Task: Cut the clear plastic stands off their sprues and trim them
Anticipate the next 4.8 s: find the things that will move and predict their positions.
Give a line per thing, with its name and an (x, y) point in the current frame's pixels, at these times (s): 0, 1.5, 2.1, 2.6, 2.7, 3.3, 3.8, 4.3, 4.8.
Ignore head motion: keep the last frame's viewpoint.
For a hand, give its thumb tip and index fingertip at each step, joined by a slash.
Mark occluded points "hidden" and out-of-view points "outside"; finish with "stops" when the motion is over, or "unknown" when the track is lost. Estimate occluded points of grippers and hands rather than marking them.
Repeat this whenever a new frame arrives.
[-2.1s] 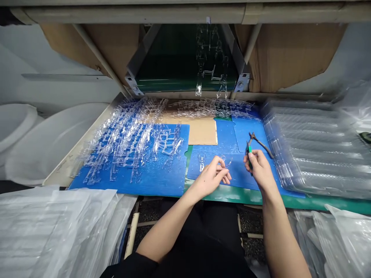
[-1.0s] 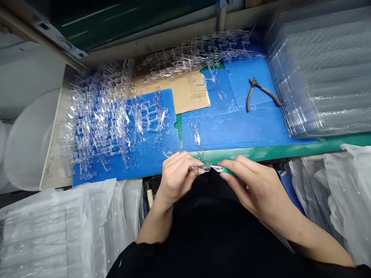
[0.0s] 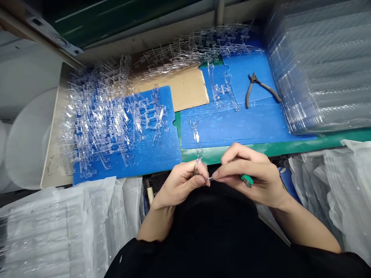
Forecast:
green utility knife: (247, 180) (225, 177) (234, 161) (233, 165) (234, 162) (222, 173) (222, 175) (228, 161) (245, 163)
clear plastic stand: (201, 170) (209, 176) (194, 163) (187, 155) (189, 158) (196, 168) (198, 169) (200, 169) (201, 171)
left hand: (203, 180)/(206, 183) (205, 179)/(211, 185) (169, 142)/(155, 121) (163, 144)/(154, 133) (176, 154)/(158, 139) (200, 172)/(199, 169) (201, 172)/(200, 169) (203, 172)/(201, 170) (236, 226)/(219, 218)
right hand: (217, 177)/(214, 179) (226, 183)/(215, 180) (221, 160)/(219, 158) (216, 161)/(217, 168) (217, 159)/(218, 166) (221, 177)/(217, 173) (220, 180)/(217, 178) (212, 164)/(218, 162) (224, 161)/(230, 159)

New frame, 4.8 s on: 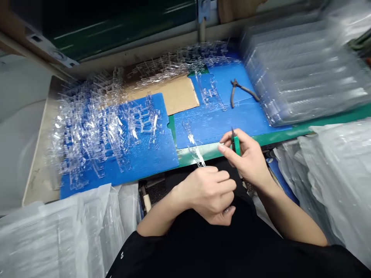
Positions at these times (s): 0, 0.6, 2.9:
green utility knife: (237, 145) outside hidden
left hand: (236, 203)/(220, 200) (291, 265)/(310, 259) (132, 170)/(135, 166)
right hand: (219, 146)/(224, 145) outside unknown

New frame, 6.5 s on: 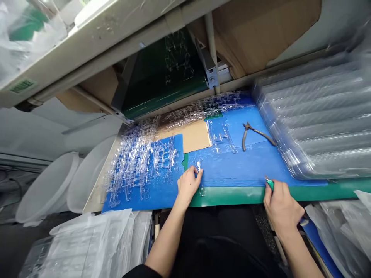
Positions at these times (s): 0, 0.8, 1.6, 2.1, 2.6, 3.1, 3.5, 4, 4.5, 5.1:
green utility knife: (271, 184) (269, 180) (268, 179) (268, 181) (270, 181) (214, 205) (198, 223) (198, 227) (193, 223) (187, 231)
clear plastic stand: (199, 171) (170, 235) (196, 217) (190, 216) (186, 219) (187, 213) (178, 217) (180, 218) (182, 219) (183, 226)
left hand: (200, 170)/(196, 176) (174, 218)/(174, 220) (203, 210)/(198, 209) (195, 205)/(192, 205) (185, 209)/(184, 208) (182, 217)/(186, 215) (180, 218)/(181, 213) (182, 219)/(183, 216) (181, 230)/(186, 230) (183, 237)/(187, 236)
right hand: (267, 184)/(273, 181) (268, 183)/(274, 183) (268, 185)/(271, 183) (268, 184)/(271, 183) (265, 183)/(272, 182) (214, 209)/(211, 199) (199, 226)/(195, 215) (197, 231)/(196, 218) (197, 228)/(185, 212) (193, 235)/(177, 218)

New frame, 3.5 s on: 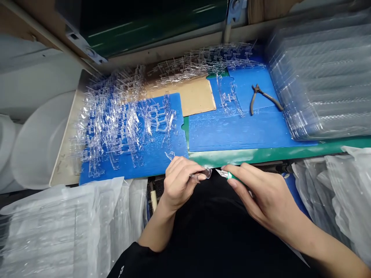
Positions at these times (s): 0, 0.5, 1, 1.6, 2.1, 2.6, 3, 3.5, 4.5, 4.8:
green utility knife: (229, 176) (227, 180) (224, 176) (222, 184) (224, 168) (225, 172) (236, 170) (240, 194) (186, 226) (187, 193)
clear plastic stand: (200, 175) (202, 175) (204, 177) (207, 182) (209, 184) (185, 163) (197, 163) (204, 179) outside outside
left hand: (205, 174)/(204, 170) (207, 175)/(206, 172) (209, 185)/(210, 186) (214, 191)/(213, 190) (214, 191)/(214, 193) (168, 150)/(171, 140) (203, 169)/(190, 147) (208, 180)/(206, 181) outside outside
right hand: (231, 179)/(223, 170) (228, 184)/(221, 173) (229, 181)/(213, 167) (228, 187)/(207, 172) (226, 174)/(214, 163) (211, 174)/(212, 172) (217, 170)/(221, 173) (218, 193)/(220, 182) (169, 238)/(173, 222) (172, 205)/(180, 194)

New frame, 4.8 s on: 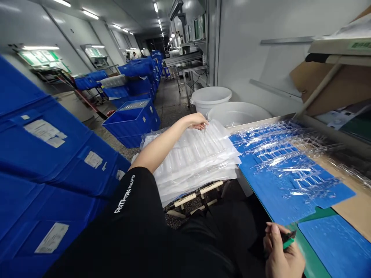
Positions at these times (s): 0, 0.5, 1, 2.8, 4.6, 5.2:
green utility knife: (287, 241) (322, 246) (353, 250) hidden (366, 266) hidden
left hand: (209, 123)/(207, 124) (212, 120)/(208, 119) (212, 115)/(206, 114) unknown

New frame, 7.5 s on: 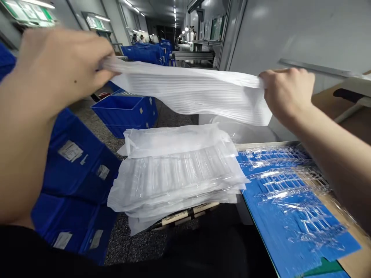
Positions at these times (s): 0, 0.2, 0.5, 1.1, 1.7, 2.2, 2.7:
white foam sheet: (188, 91) (172, 126) (176, 161) (179, 163) (173, 166) (173, 168) (175, 171)
right hand: (272, 83)/(267, 86) (236, 125)/(230, 123) (230, 157)/(218, 151) (225, 170)/(223, 158) (226, 139)/(231, 142) (232, 144)/(240, 138) (216, 154)/(222, 143)

